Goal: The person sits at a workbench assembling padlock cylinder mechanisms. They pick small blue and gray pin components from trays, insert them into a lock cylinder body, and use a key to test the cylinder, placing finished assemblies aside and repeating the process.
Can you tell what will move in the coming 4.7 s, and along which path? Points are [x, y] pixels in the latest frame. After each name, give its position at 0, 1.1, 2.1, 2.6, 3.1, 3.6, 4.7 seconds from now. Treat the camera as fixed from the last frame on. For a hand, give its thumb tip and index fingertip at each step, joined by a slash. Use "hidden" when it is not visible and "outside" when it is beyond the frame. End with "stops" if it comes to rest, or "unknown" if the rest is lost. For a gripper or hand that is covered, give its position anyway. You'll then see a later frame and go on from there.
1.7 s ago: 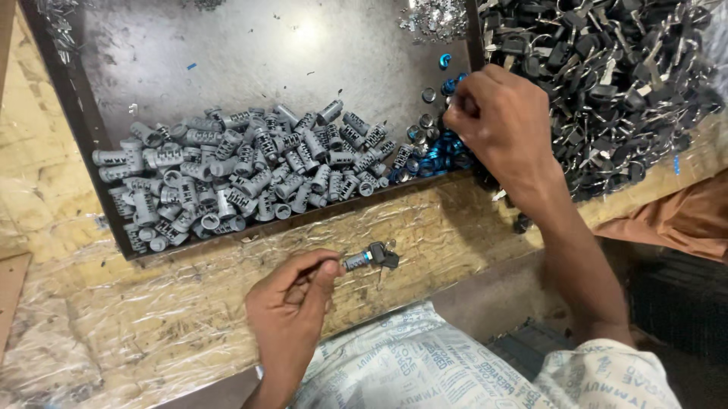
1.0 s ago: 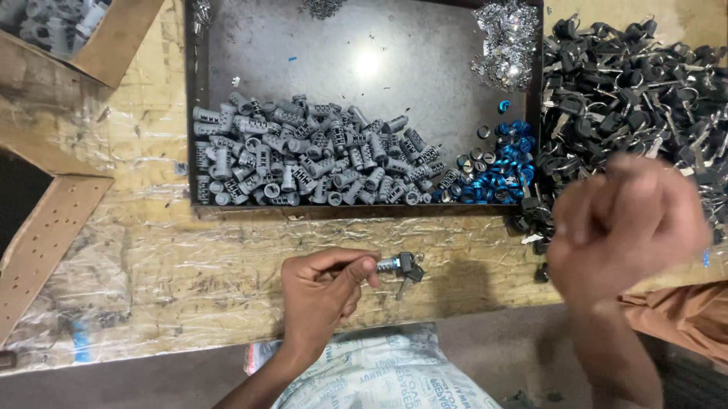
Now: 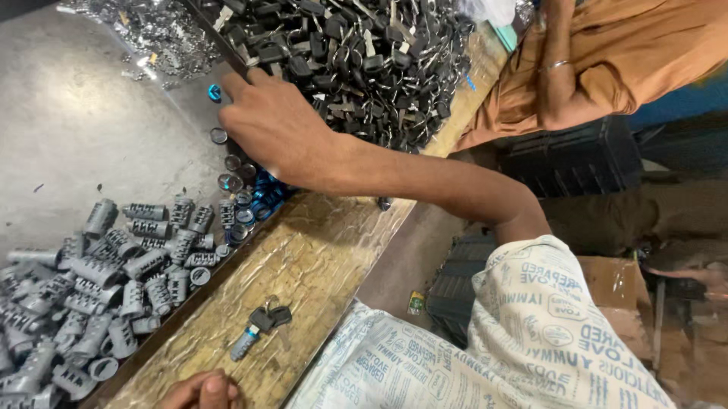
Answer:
left hand: [229, 361]/[239, 377] [211, 371]/[206, 366] [217, 358]/[214, 351] [212, 355]/[210, 348] [176, 380]/[194, 387] [169, 407]/[187, 396] [272, 339]/[279, 341]
right hand: [255, 124]/[251, 117] [239, 118]/[243, 110] [229, 81]/[228, 68] [240, 97]/[239, 88] [204, 105]/[209, 96] [235, 343]/[231, 349] [297, 215]/[270, 196]

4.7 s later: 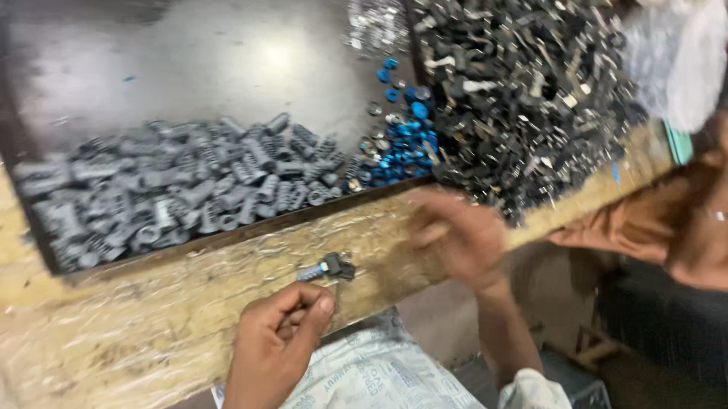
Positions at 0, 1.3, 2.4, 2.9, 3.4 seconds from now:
left hand: [330, 303]/[334, 308] [312, 272]/[313, 277] [241, 291]/[250, 291] [255, 296]/[259, 294] [248, 289]/[254, 286]
right hand: [413, 211]/[399, 185] [138, 36]/[123, 24] unknown

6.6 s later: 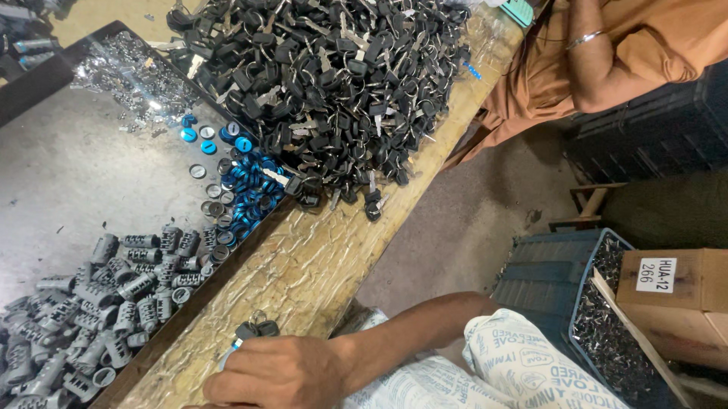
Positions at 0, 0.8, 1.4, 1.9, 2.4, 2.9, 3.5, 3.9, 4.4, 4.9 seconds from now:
gray slotted lock cylinder: [104, 249] [104, 249] [104, 249] [104, 249] [226, 261] [265, 324] [271, 337] [269, 349] [266, 357] [238, 361]
right hand: [223, 402]/[225, 391] [259, 346]/[258, 335] [233, 277]/[226, 273] [108, 237]/[46, 225] [218, 250]/[193, 250] [274, 323]/[246, 314] [280, 324]/[253, 334] [278, 338]/[254, 343] [271, 347]/[253, 349] [258, 350]/[225, 349]

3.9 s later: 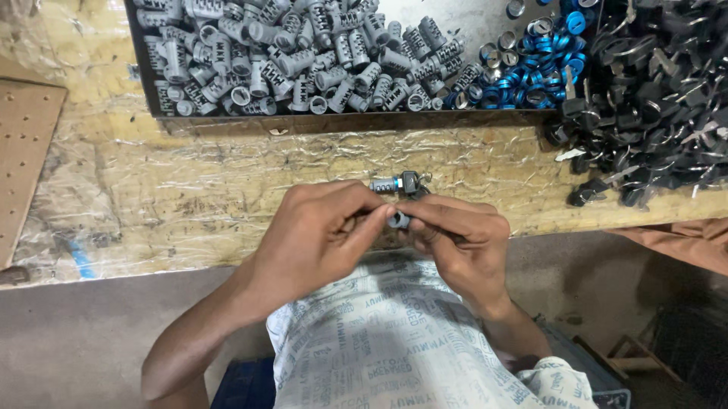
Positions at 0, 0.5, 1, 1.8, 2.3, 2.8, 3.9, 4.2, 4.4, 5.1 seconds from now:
lock cylinder with black keys: [402, 184] [402, 184] [402, 184] [402, 184] [402, 184] [402, 184] hidden hidden [421, 169] [470, 153]
gray slotted lock cylinder: [398, 219] [393, 223] [385, 205] [365, 192] [363, 194] [363, 184] [404, 171] [416, 168] [384, 171] [395, 181]
blue cylinder cap: hidden hidden hidden hidden hidden hidden hidden [418, 162] [387, 166] [399, 176]
left hand: [389, 214]/[386, 214] [374, 217]/[368, 226] [389, 214]/[378, 188] [361, 190]/[363, 180] [362, 190]/[362, 180] [364, 177]/[366, 170] [459, 163]/[465, 167] [410, 172]/[416, 161] [378, 171]/[384, 162] [400, 181]/[404, 171]
right hand: [416, 220]/[400, 205] [409, 221]/[396, 208] [402, 213]/[388, 188] outside outside outside [437, 157]/[442, 140] [459, 159]/[470, 137] [438, 180]/[452, 154] [454, 158]/[455, 161]

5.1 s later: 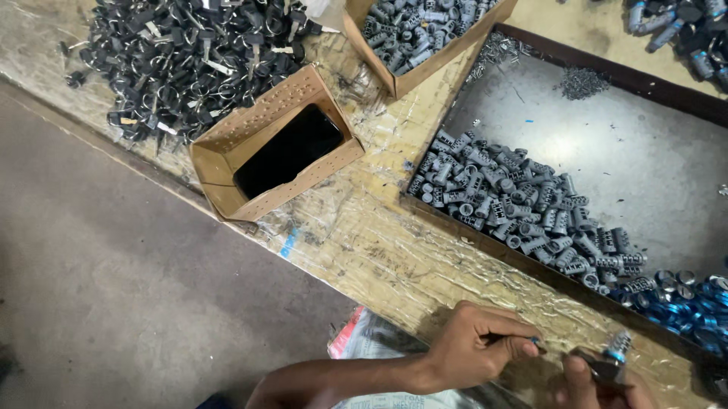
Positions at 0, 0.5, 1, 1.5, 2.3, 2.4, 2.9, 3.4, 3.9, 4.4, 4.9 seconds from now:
lock cylinder with black keys: [611, 360] [608, 387] [587, 392] [621, 395] hidden hidden hidden hidden hidden hidden hidden
gray slotted lock cylinder: [528, 341] [520, 351] [500, 369] outside hidden hidden hidden hidden hidden hidden hidden
blue cylinder cap: [535, 340] [527, 352] [507, 372] outside hidden hidden hidden hidden hidden hidden hidden
left hand: [533, 344]/[541, 337] [522, 358]/[529, 353] [497, 376]/[514, 356] [515, 376]/[519, 369] [511, 357]/[508, 361] [510, 352]/[506, 356] [531, 371]/[543, 379] [533, 345]/[536, 342] [529, 340]/[529, 338] [523, 328]/[530, 334] [568, 360]/[576, 364]
right hand: [581, 354]/[578, 357] [566, 379]/[580, 385] [533, 385]/[546, 392] outside outside outside [549, 380]/[550, 361] [661, 141]/[649, 131] [636, 137]/[634, 131] [653, 288]/[638, 293] [609, 374]/[582, 378]

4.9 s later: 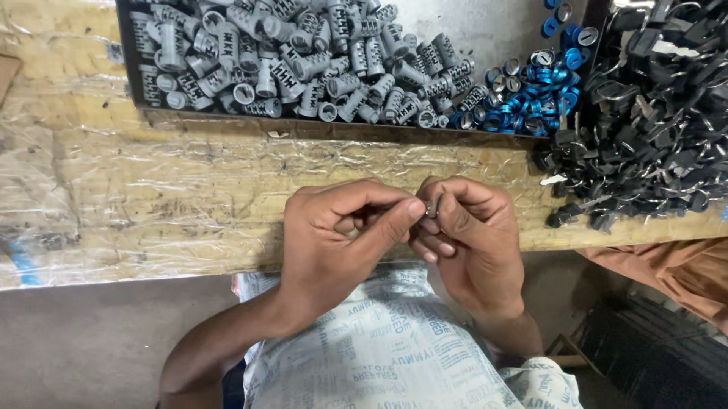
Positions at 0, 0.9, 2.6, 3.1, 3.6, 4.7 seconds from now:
tiny silver metal plate: [431, 209] [420, 213] hidden hidden hidden [388, 230]
left hand: [414, 210]/[422, 209] [414, 210]/[416, 216] [372, 187]/[367, 193] [374, 185]/[369, 191] [362, 182]/[362, 188] [383, 232]/[396, 228]
right hand: [453, 199]/[434, 213] [433, 202]/[424, 207] unknown

